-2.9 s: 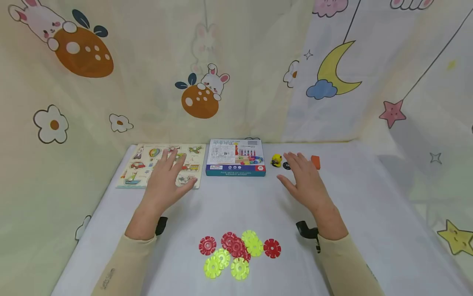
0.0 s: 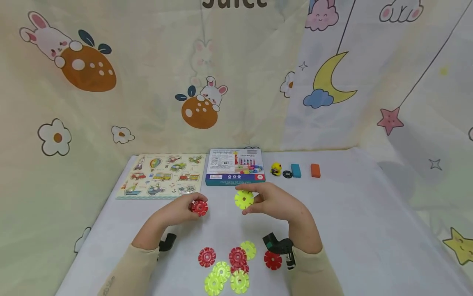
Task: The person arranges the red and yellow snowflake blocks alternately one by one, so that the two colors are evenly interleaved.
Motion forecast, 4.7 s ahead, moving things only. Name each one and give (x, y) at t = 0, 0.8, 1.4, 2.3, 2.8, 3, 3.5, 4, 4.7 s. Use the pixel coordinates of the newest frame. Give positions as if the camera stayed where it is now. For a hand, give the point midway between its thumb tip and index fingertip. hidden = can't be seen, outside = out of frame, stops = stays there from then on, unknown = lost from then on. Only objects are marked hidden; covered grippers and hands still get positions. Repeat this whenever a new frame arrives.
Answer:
red snowflake block: (200, 208) (175, 211) (175, 210) (175, 211) (176, 210) (178, 208) hidden hidden hidden
yellow snowflake block: (244, 199) (263, 249) (253, 244) (189, 209) stops
red snowflake block: (207, 257) (207, 257) (207, 257) (207, 257) (207, 257) (207, 257) (207, 257) (204, 257) (205, 212)
left hand: (205, 211) (181, 214) (179, 212) (179, 212) (182, 212) (189, 209) (193, 212) stops
right hand: (240, 201) (261, 253) (249, 249) (191, 214) (195, 212) (195, 212) (200, 234) (204, 260) (203, 215)

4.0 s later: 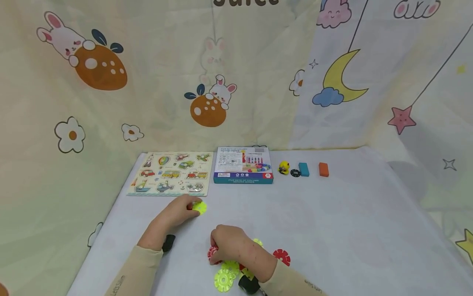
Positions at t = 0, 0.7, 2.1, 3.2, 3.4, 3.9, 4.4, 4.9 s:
red snowflake block: (214, 254) (214, 210) stops
yellow snowflake block: (231, 268) (231, 268) (231, 268) (228, 268) (228, 268) (229, 217) (231, 207) (227, 208)
left hand: (202, 209) (202, 210) (218, 209) stops
right hand: (213, 258) (212, 213) (220, 206) (230, 275) (229, 272) (228, 221) (231, 209) (230, 211)

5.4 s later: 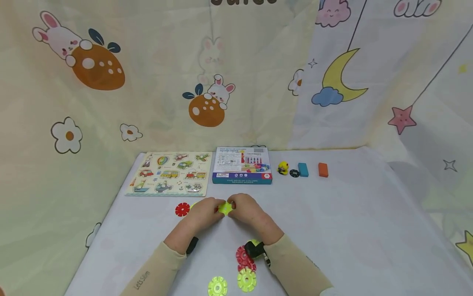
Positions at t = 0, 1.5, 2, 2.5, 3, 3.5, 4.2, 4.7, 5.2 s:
red snowflake block: (243, 255) (240, 218) (240, 206) stops
yellow snowflake block: (255, 243) (255, 243) (255, 243) (255, 243) (255, 243) (255, 243) (251, 248) (253, 236) (255, 205)
left hand: (226, 211) (226, 210) (226, 210) (227, 209) (243, 211) stops
right hand: (230, 209) (238, 219) (240, 208) (245, 211) (246, 211) (247, 242) (250, 255) (245, 233) (253, 205)

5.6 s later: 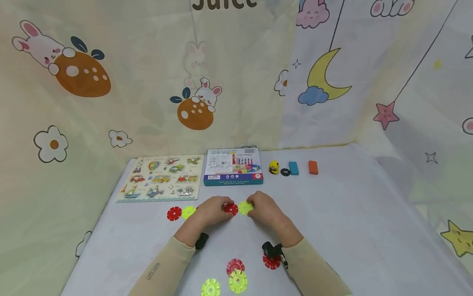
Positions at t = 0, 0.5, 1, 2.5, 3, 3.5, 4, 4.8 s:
red snowflake block: (271, 261) (271, 261) (271, 261) (262, 209) (259, 209) stops
yellow snowflake block: (238, 281) (238, 281) (238, 281) (238, 281) (238, 281) (238, 281) (238, 281) (249, 247)
left hand: (235, 211) (246, 209) (246, 211) (247, 211) (247, 211) (260, 210) stops
right hand: (249, 210) (249, 211) (253, 219) (266, 207) (263, 212) (263, 211) (245, 256) (248, 247)

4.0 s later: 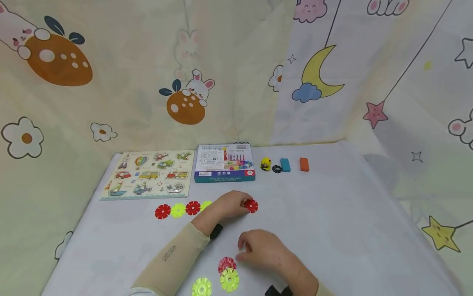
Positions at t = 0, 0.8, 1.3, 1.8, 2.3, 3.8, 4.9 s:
yellow snowflake block: (230, 280) (243, 247) (266, 204) stops
red snowflake block: (227, 265) (227, 265) (227, 265) (227, 265) (227, 265) (282, 204) (280, 206)
left hand: (253, 208) (252, 208) (253, 208) (256, 204) (268, 207) stops
right hand: (239, 256) (242, 247) (268, 204) (269, 208) (270, 210) (282, 204) (283, 204)

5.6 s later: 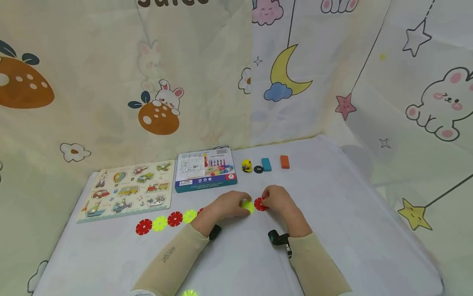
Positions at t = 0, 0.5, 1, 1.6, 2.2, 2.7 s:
yellow snowflake block: (189, 294) hidden hidden hidden (238, 225) hidden
left hand: (254, 209) (262, 206) stops
right hand: (265, 202) (257, 209) outside outside (238, 229) unknown

